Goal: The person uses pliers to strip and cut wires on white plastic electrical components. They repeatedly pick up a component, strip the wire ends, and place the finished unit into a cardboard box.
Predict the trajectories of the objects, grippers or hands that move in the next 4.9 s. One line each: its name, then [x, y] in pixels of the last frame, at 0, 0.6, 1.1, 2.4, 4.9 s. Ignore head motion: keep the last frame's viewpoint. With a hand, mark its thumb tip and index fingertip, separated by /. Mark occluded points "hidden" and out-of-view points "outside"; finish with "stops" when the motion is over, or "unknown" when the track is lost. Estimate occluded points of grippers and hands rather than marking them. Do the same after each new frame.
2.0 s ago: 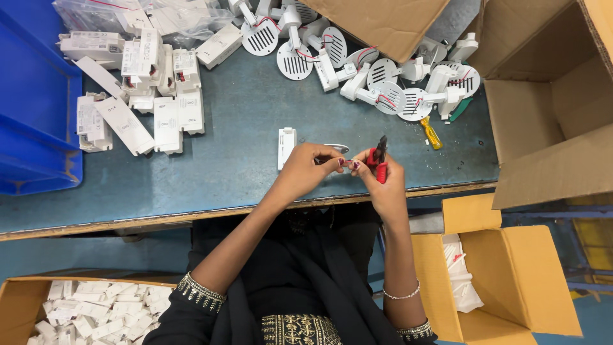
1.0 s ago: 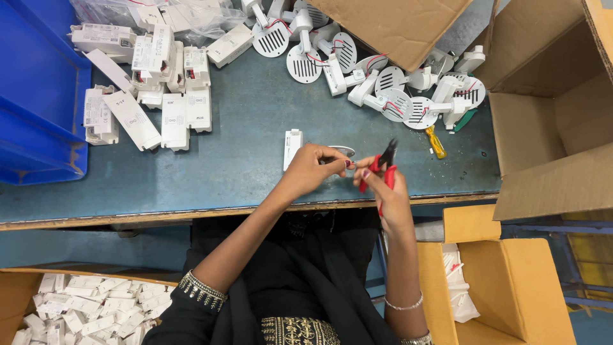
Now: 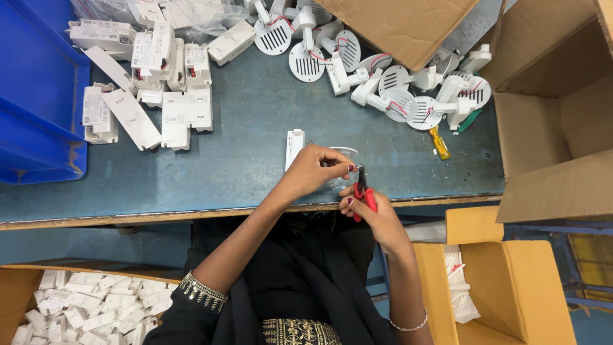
red-handled cutting pliers: [362, 191] [389, 170] [383, 178] [362, 200] [440, 167]
white wired fixture with round vented plate: [319, 152] [319, 152] [317, 153] [317, 155] [463, 82]
right hand: [351, 199]/[344, 194] [365, 169]/[365, 166] [362, 184]/[359, 178] [350, 199]/[354, 215] [422, 161]/[427, 154]

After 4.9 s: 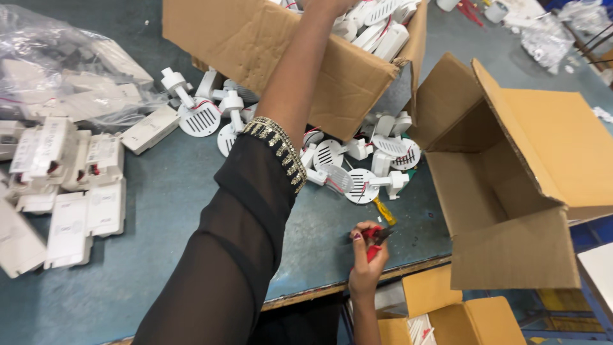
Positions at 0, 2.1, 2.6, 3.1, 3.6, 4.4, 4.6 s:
red-handled cutting pliers: [375, 240] [382, 237] [381, 235] [371, 226] [267, 272] [248, 281] [251, 281]
right hand: [357, 235]/[361, 227] [365, 231]/[368, 223] [364, 230]/[367, 221] [353, 222]/[357, 217] [251, 274]/[248, 278] [234, 292]/[236, 298] [235, 292]/[237, 293]

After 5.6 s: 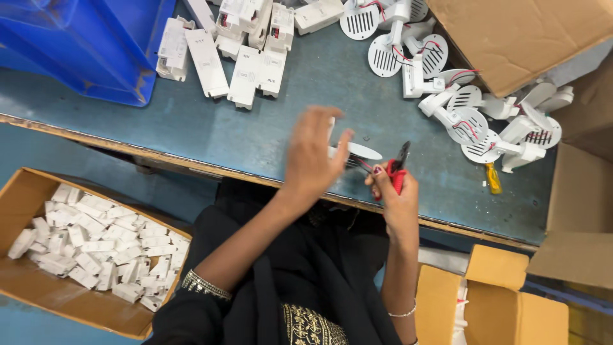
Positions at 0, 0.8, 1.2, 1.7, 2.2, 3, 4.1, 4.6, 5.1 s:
red-handled cutting pliers: [397, 170] [424, 176] [431, 172] [431, 175] [431, 173] [431, 173] [425, 173] [383, 213] [385, 213]
left hand: [348, 139]/[338, 121] [378, 169]/[386, 162] [381, 167]/[388, 162] [384, 173]/[386, 169] [383, 174]/[387, 169] [385, 169]/[387, 164] [381, 170]/[385, 175] [376, 179]/[380, 184] [376, 182]/[377, 187]
right hand: [377, 167]/[374, 172] [398, 172]/[398, 169] [401, 167]/[408, 162] [400, 167]/[409, 163] [402, 167]/[410, 162] [401, 166]/[411, 159] [401, 173]/[403, 162] [370, 225]/[361, 211] [374, 223]/[364, 211]

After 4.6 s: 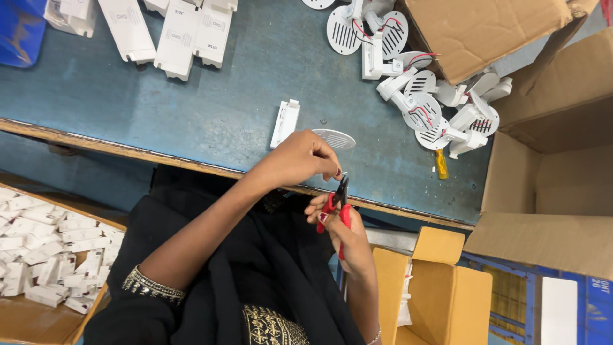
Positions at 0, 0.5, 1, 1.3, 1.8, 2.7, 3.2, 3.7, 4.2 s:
red-handled cutting pliers: [338, 204] [341, 204] [342, 205] [343, 204] [344, 205] [435, 185] [441, 169] [437, 177] [456, 179]
white wired fixture with round vented plate: [311, 135] [312, 134] [314, 134] [314, 135] [315, 136] [310, 137] [378, 132] [445, 122] [451, 106]
left hand: [334, 170]/[337, 175] [334, 173]/[334, 178] [335, 175]/[337, 175] [335, 175]/[337, 175] [336, 178]/[335, 176] [347, 162]/[347, 158] [438, 118]/[429, 117] [524, 90]/[521, 99] outside
right hand: [325, 217]/[316, 202] [329, 215]/[319, 202] [332, 210]/[320, 208] [334, 210]/[320, 207] [333, 208]/[324, 213] [417, 175]/[419, 172] [424, 161]/[428, 159] [424, 169]/[428, 164] [442, 170]/[444, 166]

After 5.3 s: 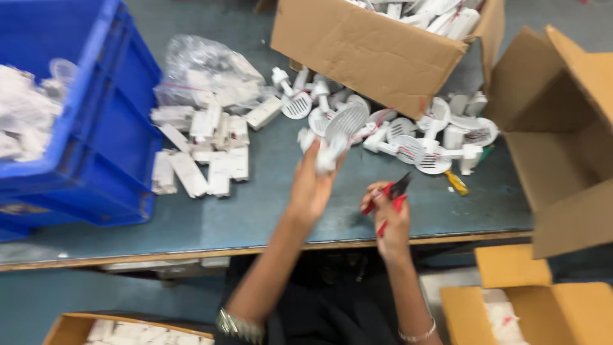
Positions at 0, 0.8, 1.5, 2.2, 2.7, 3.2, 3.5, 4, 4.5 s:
red-handled cutting pliers: [393, 196] [364, 208] [355, 215] [362, 212] [365, 210] [353, 231] [347, 236] [336, 236] [333, 244]
white wired fixture with round vented plate: [335, 136] [305, 204] [295, 208] [294, 212] [294, 211] [289, 211] [288, 212] stops
left hand: [313, 142]/[324, 136] [290, 196]/[295, 198] [325, 218]/[328, 208] [326, 216]/[324, 216] [325, 219]/[324, 216] [323, 217]/[322, 216] [321, 217]/[322, 216] [312, 212]/[314, 212] [312, 212]/[314, 210]
right hand: [378, 192]/[374, 186] [347, 205]/[346, 203] [337, 216]/[337, 212] [339, 215]/[343, 207] [343, 217]/[345, 210] [337, 238]/[340, 230] [334, 243]/[338, 240] [328, 246]/[329, 240] [324, 254]/[327, 251]

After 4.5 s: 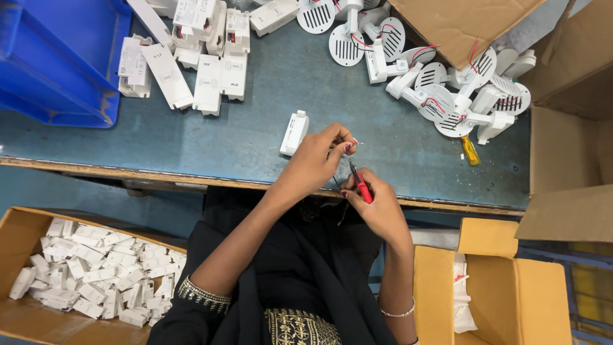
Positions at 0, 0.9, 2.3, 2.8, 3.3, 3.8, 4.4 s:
red-handled cutting pliers: [360, 184] [403, 163] [367, 203] [367, 199] [373, 201] [471, 158] [467, 153]
white wired fixture with round vented plate: [312, 139] [318, 145] [317, 145] [318, 147] [318, 148] [318, 142] [557, 87]
left hand: [347, 144]/[349, 142] [358, 160]/[355, 159] [354, 170]/[355, 175] [355, 173]/[356, 177] [355, 174]/[356, 178] [362, 158]/[362, 160] outside
right hand: [347, 193]/[351, 190] [375, 158]/[384, 155] [353, 214]/[348, 210] [354, 208]/[348, 205] [360, 201]/[361, 215] [450, 149]/[456, 147] [448, 145]/[454, 141]

